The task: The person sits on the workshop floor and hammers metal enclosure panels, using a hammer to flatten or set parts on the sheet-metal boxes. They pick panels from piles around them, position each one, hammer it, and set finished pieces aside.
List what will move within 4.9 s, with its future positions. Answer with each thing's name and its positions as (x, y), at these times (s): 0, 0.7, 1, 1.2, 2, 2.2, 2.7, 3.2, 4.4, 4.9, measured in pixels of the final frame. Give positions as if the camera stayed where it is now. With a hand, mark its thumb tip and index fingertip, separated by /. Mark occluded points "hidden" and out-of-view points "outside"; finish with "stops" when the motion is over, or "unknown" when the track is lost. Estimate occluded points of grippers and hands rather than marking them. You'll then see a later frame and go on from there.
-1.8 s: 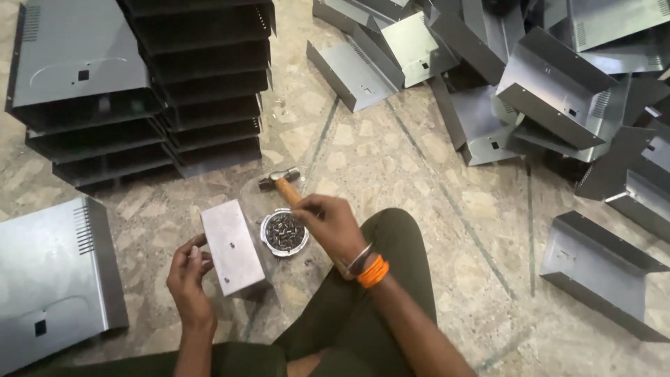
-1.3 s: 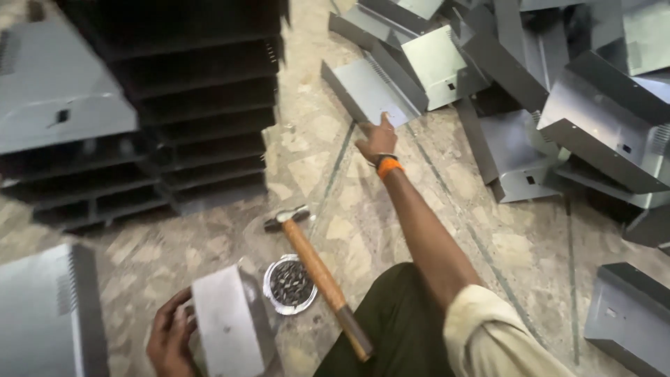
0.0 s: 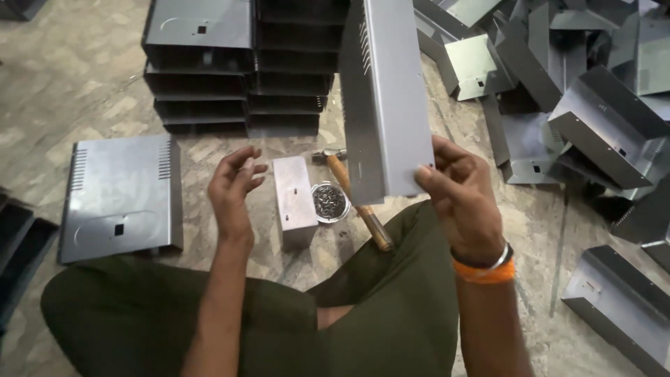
wooden-handled hammer: (350, 193) (350, 193) (350, 193) (350, 193) (350, 193) (350, 193) (350, 193) (350, 193) (350, 193) (357, 152)
grey vented metal panel: (385, 99) (279, 110) (277, 143) (280, 153) (280, 154) (280, 154) (280, 154) (281, 156) (279, 161) (275, 166)
left hand: (248, 167)/(248, 150) (232, 167)/(232, 144) (252, 190)/(239, 168) (255, 197)/(244, 176) (256, 200)/(242, 180) (256, 200)/(243, 180) (256, 201)/(242, 181) (257, 198)/(243, 181) (257, 198)/(243, 186) (249, 195)/(241, 185)
right hand: (420, 172)/(412, 137) (355, 176)/(355, 144) (335, 196)/(344, 166) (330, 208)/(341, 175) (328, 206)/(340, 173) (328, 206)/(339, 173) (328, 207)/(340, 174) (328, 205)/(338, 173) (349, 182)/(359, 169) (355, 166)/(364, 166)

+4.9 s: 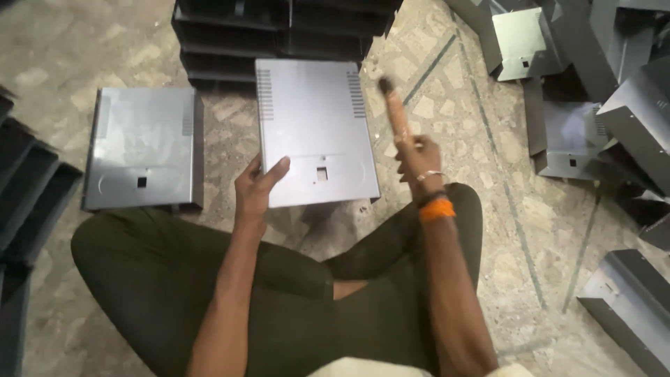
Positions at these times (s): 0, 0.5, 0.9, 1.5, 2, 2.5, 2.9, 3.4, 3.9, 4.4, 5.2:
wooden-handled hammer: (400, 126) (357, 220) (391, 202) (356, 213) (387, 189) (402, 165) (371, 200) (401, 131) (377, 142) (390, 177) (390, 177)
grey vented metal panel: (315, 132) (315, 127) (318, 135) (315, 131) (314, 130) (313, 130) (317, 132) (316, 133) (317, 137) (250, 66) (137, 147)
left hand: (286, 161)/(274, 149) (288, 164)/(278, 148) (294, 165)/(280, 151) (295, 161)/(284, 148) (294, 163)/(283, 150) (291, 163)/(280, 150) (293, 166)/(280, 152) (292, 165)/(279, 154) (290, 167)/(274, 158) (151, 90)/(173, 80) (185, 163)/(185, 158)
right hand: (396, 140)/(403, 142) (351, 249)/(358, 235) (386, 217)/(397, 212) (348, 240)/(364, 235) (369, 222)/(382, 218) (382, 190)/(390, 193) (365, 213)/(374, 219) (390, 147)/(399, 141) (373, 140)/(375, 137) (321, 94)/(319, 97) (344, 174)/(346, 169)

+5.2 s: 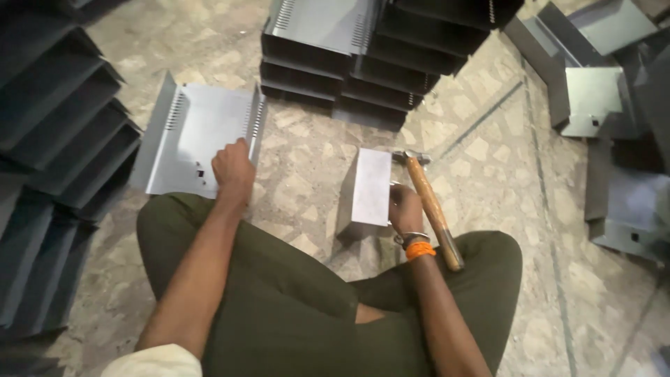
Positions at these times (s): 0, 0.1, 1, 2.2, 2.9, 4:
small dark metal stud: hidden hidden hidden (382, 187) (370, 202) (358, 191)
left hand: (240, 158)/(242, 153) (242, 160)/(241, 153) (327, 186)/(328, 163) (336, 202)/(333, 171) stops
right hand: (385, 196)/(387, 192) (386, 197)/(387, 190) (387, 199)/(387, 189) (393, 187)/(396, 180) (374, 204)/(382, 199) (363, 211)/(365, 195)

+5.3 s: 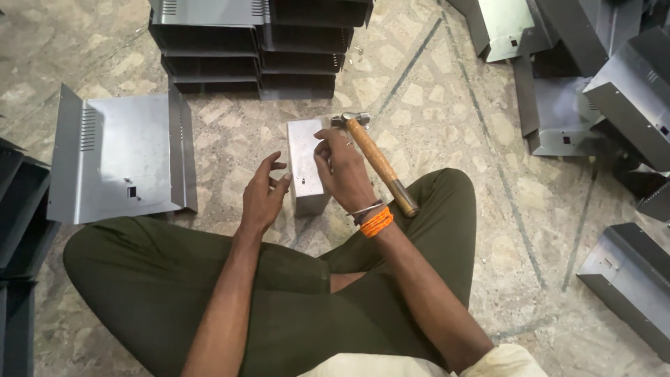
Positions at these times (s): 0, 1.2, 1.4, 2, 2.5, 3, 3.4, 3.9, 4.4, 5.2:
grey vented metal panel: (559, 110) (563, 105) (557, 101) (450, 114) (420, 117) (429, 106) stops
grey vented metal panel: (631, 103) (631, 103) (631, 103) (631, 103) (631, 103) (566, 153) (539, 152) (501, 151) (409, 108) (384, 151)
grey vented metal panel: hidden hidden hidden (626, 166) (626, 166) (626, 166) (626, 166) (626, 166) (564, 175) (413, 97)
small dark metal stud: (316, 150) (338, 151) stops
left hand: (289, 177)/(278, 153) (274, 188)/(268, 168) (250, 202)/(246, 177) (284, 170)/(274, 154) (264, 159)/(255, 145) (484, 135)/(483, 116) (522, 150)/(502, 139) (539, 129)/(506, 113) (422, 106)/(402, 81) (406, 60)/(403, 71)
right hand: (318, 159)/(319, 136) (538, 126)/(554, 116) (533, 129)/(538, 120) (435, 155)/(431, 145) (407, 160)/(396, 136) (558, 159)/(587, 144) (540, 170)/(540, 169) (536, 134)/(532, 115) (524, 157)/(527, 159) (410, 99)/(410, 92)

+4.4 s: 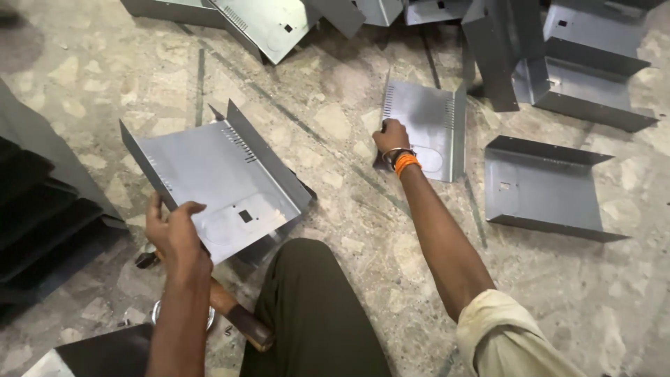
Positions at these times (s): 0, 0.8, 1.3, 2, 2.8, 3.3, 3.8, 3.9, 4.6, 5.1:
grey vented metal panel: (215, 186) (226, 241) hidden hidden hidden hidden hidden hidden hidden hidden
grey vented metal panel: (422, 131) (203, 176) (146, 117) stops
grey vented metal panel: (546, 188) (546, 188) (546, 188) (434, 122) (212, 167) (235, 176) (243, 154) (247, 148) (253, 142) (261, 148)
grey vented metal panel: hidden hidden hidden hidden hidden hidden outside outside outside (363, 44)
left hand: (201, 209)/(161, 190) (139, 171)/(164, 165) (314, 141)/(279, 106) (340, 75)/(344, 96) (177, 151)/(139, 143) (249, 159)/(200, 135) (244, 104)/(227, 79) (242, 101)/(228, 77) (253, 105)/(240, 85) (220, 87)/(181, 69)
right hand: (377, 133)/(382, 130) (186, 203)/(184, 190) (433, 166)/(436, 153) (435, 176)/(457, 163) (274, 178)/(266, 143) (280, 169)/(281, 147) (339, 71)/(345, 56) (351, 35)/(364, 16) outside (361, 34)/(371, 31)

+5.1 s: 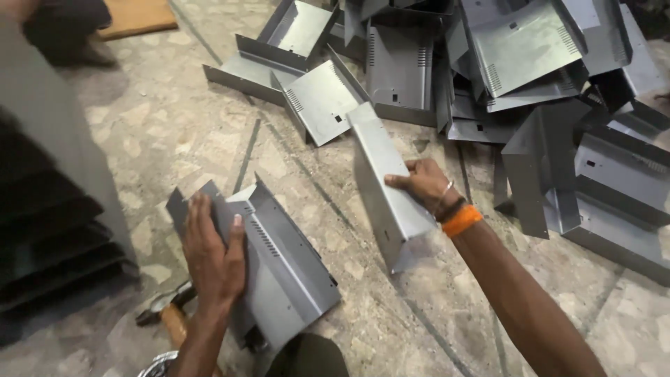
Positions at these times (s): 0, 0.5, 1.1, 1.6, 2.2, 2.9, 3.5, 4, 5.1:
grey vented metal panel: (267, 267) (232, 280) (217, 266) stops
grey vented metal panel: (387, 188) (276, 251) (257, 246) (260, 246) (271, 278) (237, 322) stops
grey vented metal panel: hidden hidden hidden hidden (444, 214) outside outside outside outside
left hand: (241, 220)/(209, 196) (228, 260)/(198, 227) (339, 331)/(296, 261) (332, 314)/(304, 261) (316, 314)/(281, 265) outside outside outside outside
right hand: (387, 180)/(396, 175) (294, 246)/(299, 222) (306, 246)/(288, 234) (293, 297)/(290, 271) (453, 238)/(461, 237) outside outside outside outside

